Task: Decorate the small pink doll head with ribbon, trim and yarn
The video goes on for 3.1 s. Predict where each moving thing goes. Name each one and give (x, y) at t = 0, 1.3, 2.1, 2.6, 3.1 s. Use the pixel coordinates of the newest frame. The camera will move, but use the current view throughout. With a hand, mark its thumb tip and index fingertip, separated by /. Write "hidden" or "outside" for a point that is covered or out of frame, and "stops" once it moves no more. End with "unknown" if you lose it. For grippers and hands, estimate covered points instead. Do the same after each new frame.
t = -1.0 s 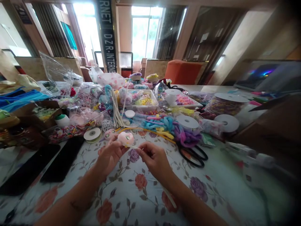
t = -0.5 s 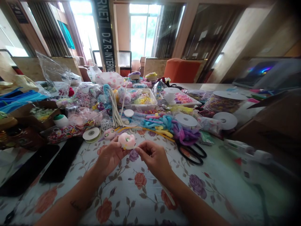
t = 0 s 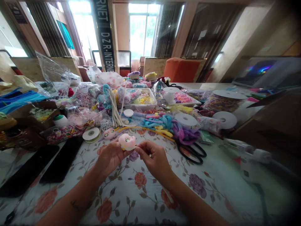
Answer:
left hand: (121, 142)/(128, 131) (121, 143)/(131, 139) (122, 138)/(122, 136) (121, 137)/(124, 138) (130, 144)/(125, 138)
right hand: (136, 147)/(137, 151) (136, 148)/(134, 142) (135, 146)/(135, 141) (135, 143)/(135, 141) (133, 144)/(134, 144)

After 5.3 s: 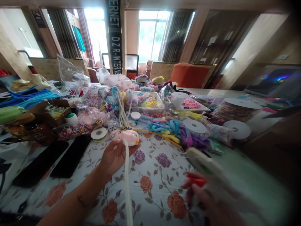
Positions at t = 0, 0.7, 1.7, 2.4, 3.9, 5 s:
white pipe cleaner trim: (127, 179) (135, 180) (136, 181) (131, 180) (126, 180) (119, 174)
white hot glue gun: (214, 176) (159, 174) (160, 172) (162, 172) (164, 173) (205, 176)
right hand: (193, 179)/(184, 182) (144, 179)/(140, 180) (144, 180)/(143, 188) (146, 178)/(144, 189) (147, 178)/(143, 187) (179, 174)/(174, 171)

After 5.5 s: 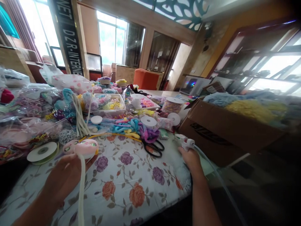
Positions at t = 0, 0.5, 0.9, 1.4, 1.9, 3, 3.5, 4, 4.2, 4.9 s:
small pink doll head: (87, 148) (88, 147) (86, 145) (86, 144) (90, 147) (91, 150) (92, 151) (92, 150) (94, 150) (96, 147)
white pipe cleaner trim: (82, 187) (92, 190) (102, 182) (95, 155) (100, 155) (100, 157) (99, 158) (90, 157) (91, 156) (93, 154)
left hand: (78, 150)/(87, 140) (80, 151)/(88, 138) (81, 150)/(84, 135) (82, 150)/(83, 137) (83, 150)/(89, 136) (83, 151)/(91, 138) (84, 151)/(95, 141) (84, 150)/(91, 145) (85, 150)/(92, 144) (84, 146)/(89, 145)
right hand: (181, 147)/(181, 150) (176, 159)/(179, 161) (96, 166)/(102, 164) (97, 159)/(98, 161) (100, 156)/(101, 161) (101, 155)/(103, 160) (101, 155)/(104, 157) (99, 154)/(103, 144) stops

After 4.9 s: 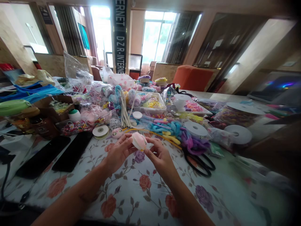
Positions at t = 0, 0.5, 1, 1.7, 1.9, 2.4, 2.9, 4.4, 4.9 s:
left hand: (132, 137)/(135, 137) (131, 137)/(129, 134) (133, 137)/(130, 137) (140, 146)/(132, 139) (139, 146)/(132, 139) (135, 144)/(130, 136) (134, 144)/(132, 134) (131, 141)/(135, 131) (131, 142)/(136, 132)
right hand: (144, 147)/(143, 139) (143, 147)/(142, 138) (142, 147)/(142, 140) (141, 147)/(142, 142) (141, 147)/(142, 141) (143, 149)/(143, 149) (143, 150)/(139, 151) (142, 149)/(143, 153) (143, 148)/(144, 154)

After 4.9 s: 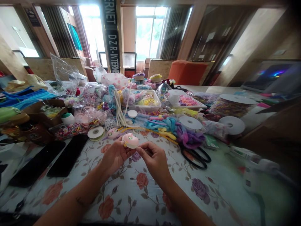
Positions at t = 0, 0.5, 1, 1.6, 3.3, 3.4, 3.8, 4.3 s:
small pink doll head: (130, 141) (128, 137) (130, 139) (131, 140) (119, 128) (119, 129) (119, 128) (121, 130)
white pipe cleaner trim: (135, 148) (134, 145) (131, 147) (133, 147) (136, 133) (137, 134) (137, 135) hidden
black-handled scissors: (192, 154) (192, 154) (192, 154) (192, 154) hidden (138, 178) (129, 170) (130, 170)
left hand: (126, 141)/(131, 131) (125, 140)/(124, 131) (132, 145)/(123, 137) (130, 144)/(124, 137) (117, 131)/(115, 125) (117, 132)/(114, 125) (118, 133)/(112, 124) (121, 135)/(114, 127)

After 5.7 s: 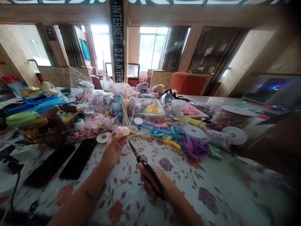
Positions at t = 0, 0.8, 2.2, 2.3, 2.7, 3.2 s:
small pink doll head: (123, 131) (139, 144) (137, 143) (137, 142) (135, 142) (137, 144)
white hot glue gun: (260, 172) (260, 172) (271, 180) (264, 178) (161, 166) (159, 166)
black-handled scissors: (145, 167) (164, 169) stops
left hand: (121, 134)/(117, 131) (141, 150)/(133, 141) (134, 144)/(138, 142) (133, 144)/(138, 143) (132, 143)/(136, 141) (134, 145)/(138, 144)
right hand: (138, 163)/(141, 180) (143, 151)/(141, 153) (244, 180)/(251, 194) (236, 178)/(231, 186) (149, 172)/(144, 177) (149, 171)/(145, 181)

